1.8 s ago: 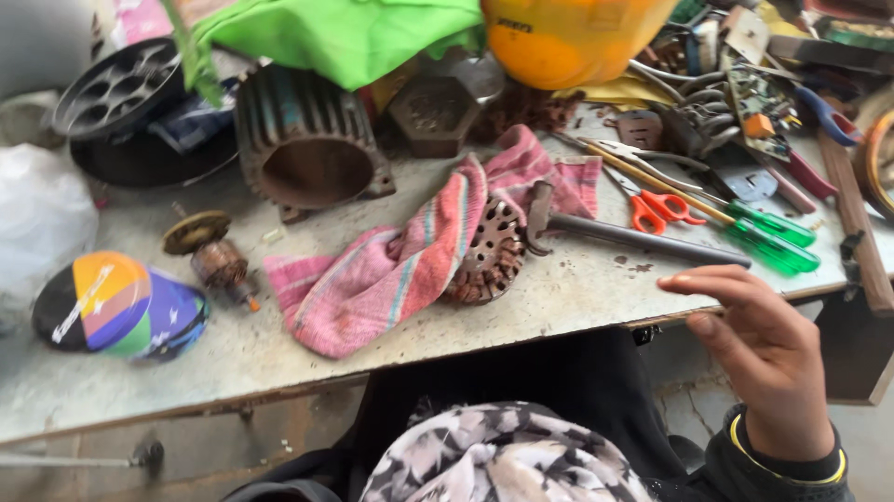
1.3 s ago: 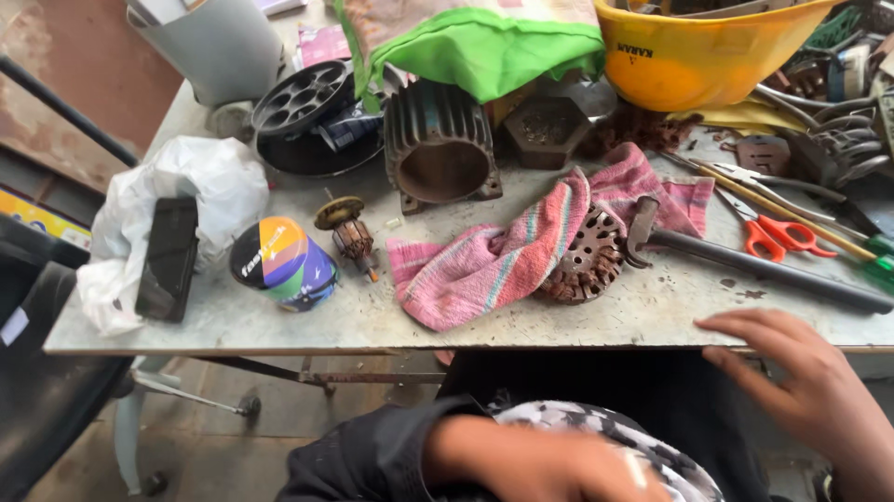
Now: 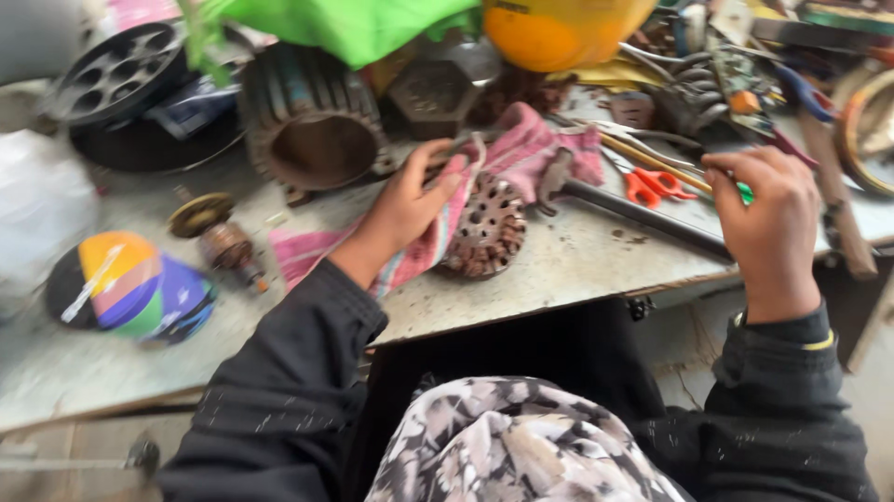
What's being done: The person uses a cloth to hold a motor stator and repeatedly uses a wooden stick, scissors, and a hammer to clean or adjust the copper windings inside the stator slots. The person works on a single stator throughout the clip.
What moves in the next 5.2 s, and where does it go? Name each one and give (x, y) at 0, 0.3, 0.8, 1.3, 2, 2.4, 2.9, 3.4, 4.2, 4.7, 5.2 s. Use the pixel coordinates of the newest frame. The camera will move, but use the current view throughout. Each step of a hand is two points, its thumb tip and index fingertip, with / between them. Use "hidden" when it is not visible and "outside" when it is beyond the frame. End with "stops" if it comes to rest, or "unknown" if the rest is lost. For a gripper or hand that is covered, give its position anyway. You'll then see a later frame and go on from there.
round stator with copper windings: (485, 227) (481, 236) (486, 235) (486, 232) (471, 234) (470, 235) (473, 248) (465, 231) (482, 215) (477, 216) (467, 223)
long yellow-shafted screwdriver with green handle: (677, 173) (684, 175) (688, 179) (661, 246) (624, 338) (621, 339) (569, 314) (624, 292) (627, 358) (622, 347) (618, 345)
left hand: (458, 179)/(450, 144) (468, 200)/(444, 174) (470, 193)/(438, 177) (480, 181)/(454, 199) (470, 172)/(449, 186) (469, 174)/(441, 194) (481, 184)/(454, 200) (454, 167)/(439, 185) (472, 159)/(456, 171) (471, 163)/(453, 182) (465, 166)/(436, 186)
right hand: (701, 179)/(696, 171) (692, 178)/(691, 172) (729, 210)/(745, 205) (771, 253)/(781, 230) (686, 411)/(680, 367) (684, 409)/(669, 361) (620, 378)/(610, 342) (637, 376)/(634, 342) (692, 436)/(687, 383) (694, 424)/(684, 378) (688, 426)/(666, 377)

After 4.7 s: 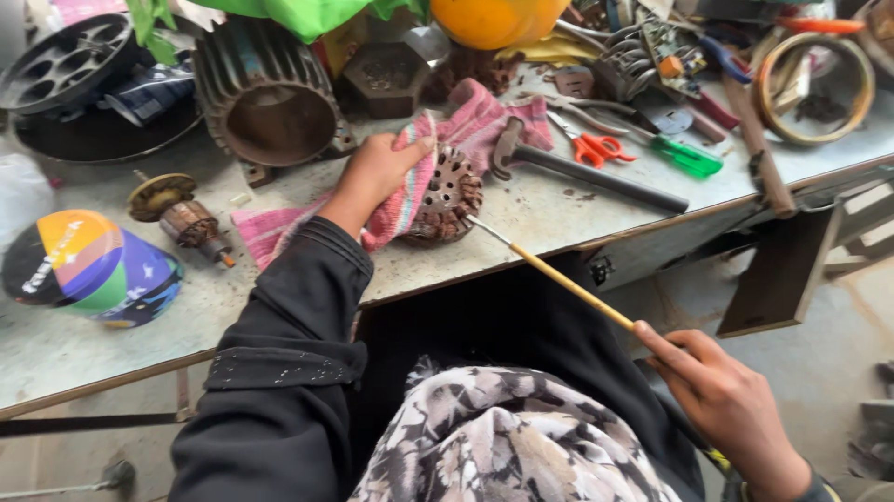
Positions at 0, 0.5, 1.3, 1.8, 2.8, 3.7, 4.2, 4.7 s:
pink striped cloth: (405, 192) (395, 194) (412, 195) (411, 197) (422, 193) (422, 193) (427, 191) (427, 204)
round stator with copper windings: (441, 195) (433, 202) (448, 197) (455, 200) (462, 196) (461, 202) (462, 205) (461, 220)
long yellow-shafted screwdriver with green handle: (576, 290) (574, 288) (550, 287) (555, 304) (569, 280) (687, 276) (580, 113) (600, 130)
orange-handled scissors: (587, 144) (587, 144) (587, 144) (587, 144) (587, 144) (587, 144) (587, 144) (618, 137)
left hand: (431, 143)/(416, 164) (425, 146)/(400, 169) (429, 131)/(423, 156) (441, 136)/(436, 165) (448, 137)/(436, 160) (455, 141)/(438, 163) (454, 146)/(435, 167) (450, 155)/(432, 181)
right hand: (653, 366)/(640, 324) (648, 369)/(623, 324) (605, 363)/(601, 322) (617, 370)/(605, 337) (620, 328)/(617, 299) (737, 340)/(742, 311) (613, 145)/(626, 134) (631, 154)/(626, 137)

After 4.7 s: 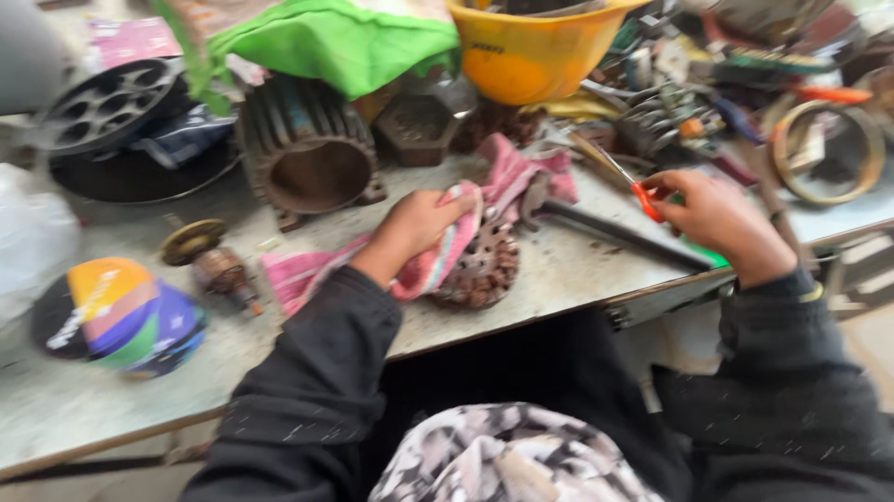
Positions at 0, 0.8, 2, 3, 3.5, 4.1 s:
pink striped cloth: (447, 248) (443, 248) (450, 246) (458, 246) (446, 232) (436, 231)
round stator with copper windings: (481, 265) (481, 262) (488, 264) (493, 260) (471, 258) (460, 258)
orange-handled scissors: (640, 192) (547, 348) (538, 333) (547, 329) (500, 330) (522, 379)
left hand: (472, 201)/(452, 225) (479, 204)/(463, 218) (484, 202)/(464, 217) (495, 204)/(469, 212) (470, 187)/(447, 166) (457, 208)/(437, 182)
right hand: (649, 206)/(642, 189) (552, 375)/(532, 351) (534, 366)/(538, 325) (552, 354)/(536, 346) (508, 335)/(483, 338) (513, 413)/(505, 370)

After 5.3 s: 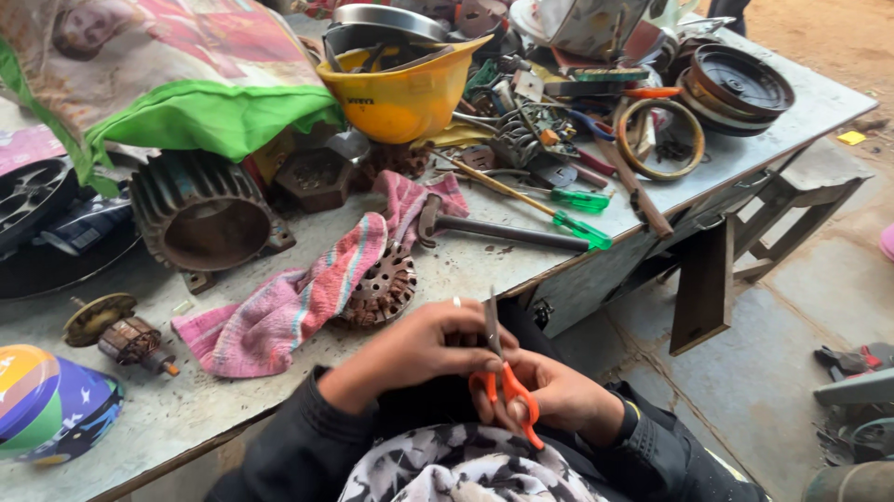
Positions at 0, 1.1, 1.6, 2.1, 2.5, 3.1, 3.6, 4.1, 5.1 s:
pink striped cloth: (328, 282) (367, 274) (372, 270) (375, 274) (376, 276) (384, 271) (383, 275) (386, 275) (377, 279)
round stator with copper windings: (377, 284) (395, 289) (402, 289) (410, 288) (414, 287) (419, 284) (419, 287) (416, 293) (404, 298)
orange-handled scissors: (500, 368) (458, 346) (450, 353) (450, 350) (450, 344) (468, 331) (458, 352) (466, 347) (439, 357)
left hand: (486, 362)/(497, 339) (399, 241)/(354, 245) (403, 234)/(367, 247) (404, 234)/(372, 243) (399, 230)/(372, 241) (403, 229)/(381, 243) (403, 232)/(379, 243) (403, 235)/(385, 246) (396, 244)/(372, 253)
right hand: (513, 404)/(474, 375) (456, 384)/(470, 335) (448, 392)/(464, 343) (449, 386)/(463, 339) (450, 378)/(462, 333) (480, 343)/(456, 354) (456, 379)/(451, 354) (473, 359)/(448, 362) (450, 371)/(425, 374)

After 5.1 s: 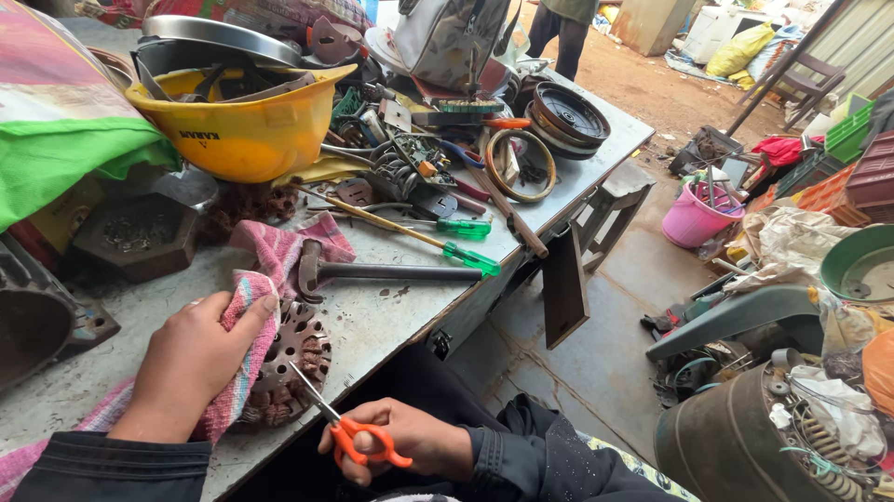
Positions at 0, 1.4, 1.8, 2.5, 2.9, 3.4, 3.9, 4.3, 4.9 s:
pink striped cloth: (249, 349) (226, 374) stops
round stator with copper windings: (286, 363) (259, 356) (259, 356) (259, 356) (225, 390) (239, 421) (278, 401) stops
claw hammer: (370, 272) (370, 272) (370, 272) (370, 272) (370, 272) (370, 272) (370, 272) (362, 274) (394, 251)
orange-handled scissors: (344, 427) (298, 439) (301, 434) (307, 436) outside outside outside outside outside
left hand: (269, 302)/(237, 316) (358, 484)/(324, 434) (359, 474)/(336, 431) (361, 465)/(323, 425) outside/(235, 469) outside outside/(228, 493) outside/(223, 499) outside
right hand: (360, 441)/(328, 450) (299, 439)/(294, 451) (311, 440)/(289, 444) (332, 358)/(298, 327) (282, 398)/(254, 371) (283, 442)/(264, 412) (366, 324)/(363, 290) (388, 286)/(386, 258) (427, 277)/(418, 262)

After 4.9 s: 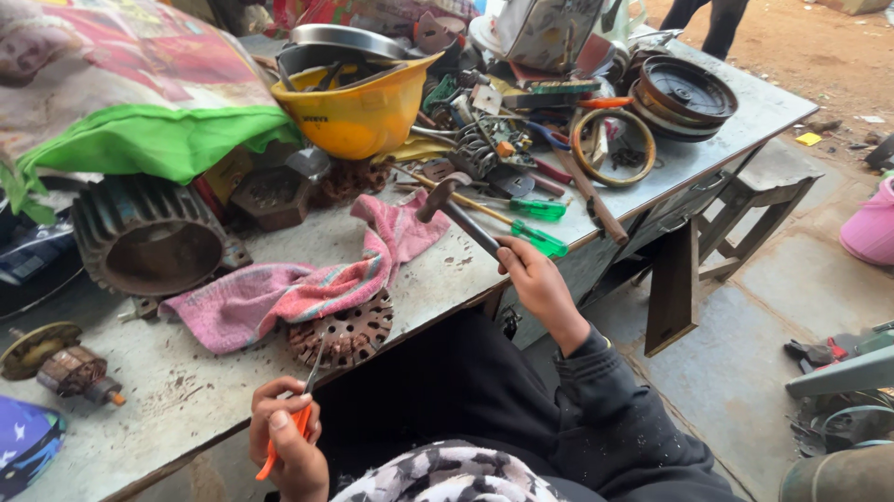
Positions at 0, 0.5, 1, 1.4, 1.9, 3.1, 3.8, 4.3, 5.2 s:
claw hammer: (468, 226) (419, 302) (391, 335) (389, 333) (389, 324) (396, 316) stops
orange-handled scissors: (298, 411) (310, 411) (319, 404) (316, 402) (315, 397) (330, 385) (341, 392) (328, 383) (332, 388)
left hand: (280, 410)/(304, 408) (313, 396)/(328, 393) (318, 395)/(332, 390) (316, 396)/(333, 392) (314, 392)/(333, 388) (290, 398)/(325, 372) (351, 403)/(351, 371) (314, 391)/(323, 369) (338, 422)/(331, 400)
right hand: (497, 253)/(492, 240) (466, 341)/(459, 305) (448, 369)/(427, 320) (449, 371)/(429, 326) (447, 372)/(430, 322) (439, 360)/(418, 311) stops

